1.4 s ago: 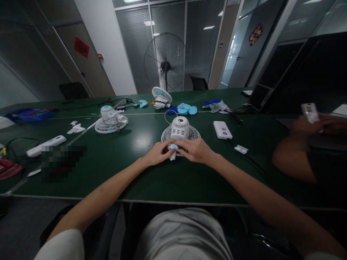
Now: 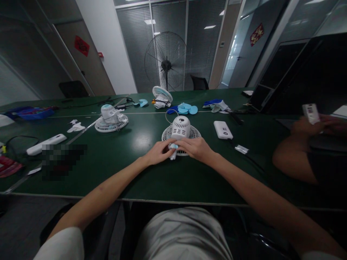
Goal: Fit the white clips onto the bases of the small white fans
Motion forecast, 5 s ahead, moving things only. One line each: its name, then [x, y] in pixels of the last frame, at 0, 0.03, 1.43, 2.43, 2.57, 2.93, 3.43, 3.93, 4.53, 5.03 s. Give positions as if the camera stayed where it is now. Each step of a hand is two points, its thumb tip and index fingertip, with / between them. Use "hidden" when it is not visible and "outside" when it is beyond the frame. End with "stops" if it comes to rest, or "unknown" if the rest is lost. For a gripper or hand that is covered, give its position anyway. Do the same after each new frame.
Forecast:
small white fan with dark hole in motor housing: [181, 132] [182, 132] [182, 132] [182, 132] [182, 132] [182, 132] [176, 128] [150, 111] stops
left hand: [176, 150]/[178, 143] [176, 150]/[178, 143] [176, 150]/[178, 144] [176, 150]/[178, 144] [176, 150]/[178, 145] [175, 150]/[178, 144] [169, 139]/[170, 133] [151, 116]/[149, 113] [122, 123]/[118, 118] [110, 125]/[108, 121]
right hand: [179, 149]/[176, 144] [179, 149]/[177, 144] [177, 147]/[178, 146] [178, 148]/[177, 146] [177, 146]/[179, 147] [179, 149]/[176, 144] [182, 145]/[185, 149] [182, 146]/[185, 151] stops

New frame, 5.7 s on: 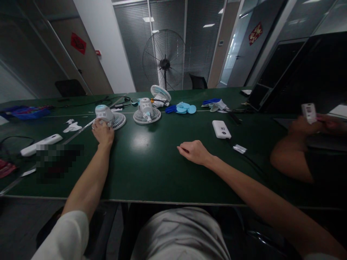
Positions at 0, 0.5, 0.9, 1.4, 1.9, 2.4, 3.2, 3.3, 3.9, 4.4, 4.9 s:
small white fan with light blue cap: [107, 118] [107, 119] [115, 126] [123, 128] [170, 137] [186, 135] stops
white plastic clip: hidden hidden hidden hidden hidden [164, 155] [162, 145] [165, 146] [168, 144] stops
left hand: [112, 126]/[108, 123] [111, 124]/[109, 121] [124, 133]/[125, 125] [129, 140]/[133, 134] [165, 156]/[171, 154] [162, 145]/[169, 142] [167, 143]/[167, 143] [167, 141]/[167, 144] [173, 147]/[170, 142] [172, 145]/[170, 141] [170, 144]/[169, 140]
right hand: [179, 149]/[182, 154] [178, 150]/[182, 154] [178, 150]/[182, 154] [178, 150]/[180, 153] [175, 158]/[172, 156] [174, 159]/[170, 148] [188, 144]/[185, 138] [186, 144]/[184, 138] [184, 146]/[181, 140] [182, 150]/[179, 144] [183, 144]/[178, 138]

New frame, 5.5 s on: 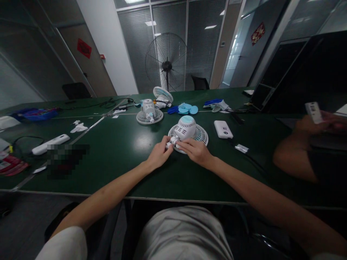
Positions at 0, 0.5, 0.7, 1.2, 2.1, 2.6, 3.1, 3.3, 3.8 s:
right hand: [181, 149]/[175, 142] [181, 145]/[179, 138] [182, 144]/[181, 144] [182, 147]/[182, 141] [182, 146]/[182, 146] [185, 149]/[180, 143] [181, 146]/[182, 146] [181, 143]/[182, 147] [185, 148]/[182, 143]

